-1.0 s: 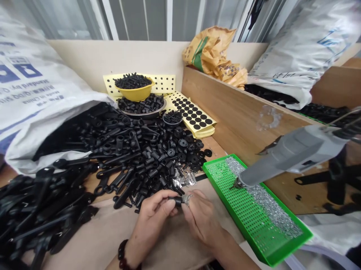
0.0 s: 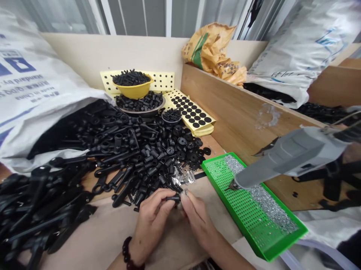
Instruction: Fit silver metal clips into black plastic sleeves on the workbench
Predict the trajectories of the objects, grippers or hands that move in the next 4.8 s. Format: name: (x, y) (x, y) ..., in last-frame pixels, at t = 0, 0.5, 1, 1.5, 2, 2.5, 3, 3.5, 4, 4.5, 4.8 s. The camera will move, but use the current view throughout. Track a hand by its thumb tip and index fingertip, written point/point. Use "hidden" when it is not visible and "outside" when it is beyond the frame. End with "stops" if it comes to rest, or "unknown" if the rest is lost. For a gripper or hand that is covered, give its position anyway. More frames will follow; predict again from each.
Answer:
black plastic sleeve: (175, 198) (175, 198) (175, 199) (176, 202) (177, 205) (175, 205) (201, 192) (196, 194) (180, 197) (179, 197) (177, 200)
left hand: (173, 201)/(178, 199) (173, 199)/(175, 194) (173, 201)/(174, 196) (172, 205)/(178, 202) (175, 207)/(181, 206) (173, 207)/(179, 205) (183, 208)/(190, 197) (180, 201)/(182, 200) (170, 189)/(171, 190) (171, 183)/(171, 183) (167, 188)/(172, 189)
right hand: (184, 197)/(179, 209) (185, 199)/(184, 210) (185, 203)/(184, 217) (184, 202)/(185, 217) (185, 204)/(185, 218) (185, 210)/(179, 220) (211, 194)/(207, 209) (206, 197)/(204, 211) (190, 200)/(190, 208) (189, 197)/(188, 199) (187, 185)/(186, 184)

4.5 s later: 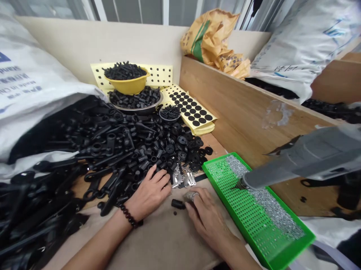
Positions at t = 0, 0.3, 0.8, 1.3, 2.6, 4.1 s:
silver metal clip: hidden (173, 187) (170, 189) (174, 197) (173, 205) (183, 217)
left hand: (169, 188)/(170, 187) (166, 194)/(170, 194) (163, 202)/(171, 198) (174, 197)/(173, 199) (133, 192)/(133, 187) (179, 225)/(183, 218)
right hand: (189, 203)/(188, 206) (187, 190)/(186, 189) (183, 170)/(182, 173) (173, 202)/(175, 209) (184, 210)/(185, 215) (185, 220)/(183, 233)

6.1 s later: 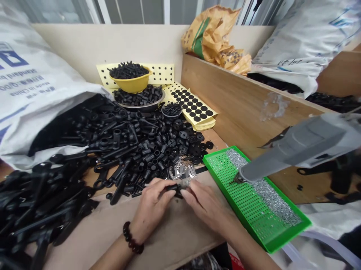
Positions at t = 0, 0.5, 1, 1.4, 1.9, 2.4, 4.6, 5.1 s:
black plastic sleeve: hidden (180, 198) (180, 198) (180, 198) (180, 198) (180, 198) (191, 196) (189, 203)
left hand: (173, 190)/(178, 187) (172, 189)/(180, 190) (164, 184)/(171, 182) (168, 184)/(174, 183) (179, 189)/(186, 194) (182, 182)/(189, 183) unknown
right hand: (185, 190)/(190, 199) (180, 172)/(181, 176) (181, 172)/(183, 175) (188, 185)/(188, 189) (186, 194)/(184, 189) (195, 187)/(195, 194) (202, 209)/(199, 210) (198, 206)/(198, 219)

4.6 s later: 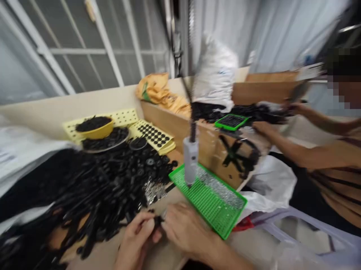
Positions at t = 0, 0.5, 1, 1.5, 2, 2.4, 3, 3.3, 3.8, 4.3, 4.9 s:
black plastic sleeve: (158, 221) (157, 228) (154, 238) stops
thin black plastic sleeve: hidden hidden hidden hidden hidden (120, 227) (133, 220) (133, 223) (136, 220) (137, 222) (138, 225)
right hand: (160, 228)/(163, 230) (159, 226)/(163, 239) (156, 237)/(161, 251) (162, 222)/(167, 230) (152, 210)/(155, 217) (147, 198)/(149, 201) (139, 219)/(141, 226) (138, 213)/(137, 220) (136, 219)/(130, 221) (135, 225)/(130, 230) (145, 224)/(145, 225)

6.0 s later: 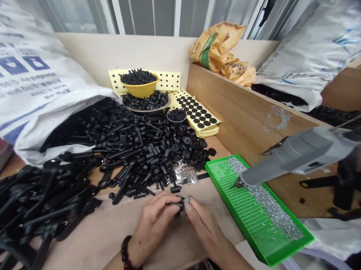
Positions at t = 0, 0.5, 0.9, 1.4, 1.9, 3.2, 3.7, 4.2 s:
thin black plastic sleeve: (179, 204) (177, 205) (176, 209) (174, 210) (174, 208) (175, 209) (177, 211) (179, 211)
left hand: (178, 206)/(184, 204) (177, 204)/(179, 204) (177, 211)/(180, 210) (176, 215)/(179, 210) (173, 212)/(175, 212) (172, 212)/(176, 210) (176, 213)/(181, 213) (178, 206)/(180, 211)
right hand: (187, 203)/(184, 218) (186, 209)/(183, 219) (184, 211)/(181, 222) (185, 209)/(184, 219) (184, 209)/(181, 219) (184, 212)/(178, 219) (186, 213)/(178, 210) (186, 214)/(181, 219)

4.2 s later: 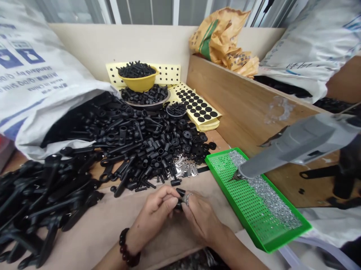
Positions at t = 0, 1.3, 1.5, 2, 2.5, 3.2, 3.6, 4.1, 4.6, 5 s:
thin black plastic sleeve: (178, 202) (174, 202) (173, 202) (170, 201) (167, 193) (173, 198) (171, 198) (173, 201) (174, 203) (170, 193)
left hand: (177, 198)/(179, 202) (173, 205)/(178, 203) (174, 205)/(176, 203) (172, 204)/(176, 202) (167, 195)/(172, 195) (168, 203)/(176, 200) (169, 197)/(170, 196) (173, 203)/(173, 201) (172, 206)/(177, 206) (170, 196)/(170, 194)
right hand: (185, 204)/(180, 210) (183, 202)/(180, 214) (182, 202)/(179, 213) (178, 198)/(180, 211) (184, 178)/(187, 187) (178, 195)/(178, 208) (180, 199)/(181, 212) (183, 201)/(183, 214) (181, 199)/(181, 212) (178, 194)/(181, 206)

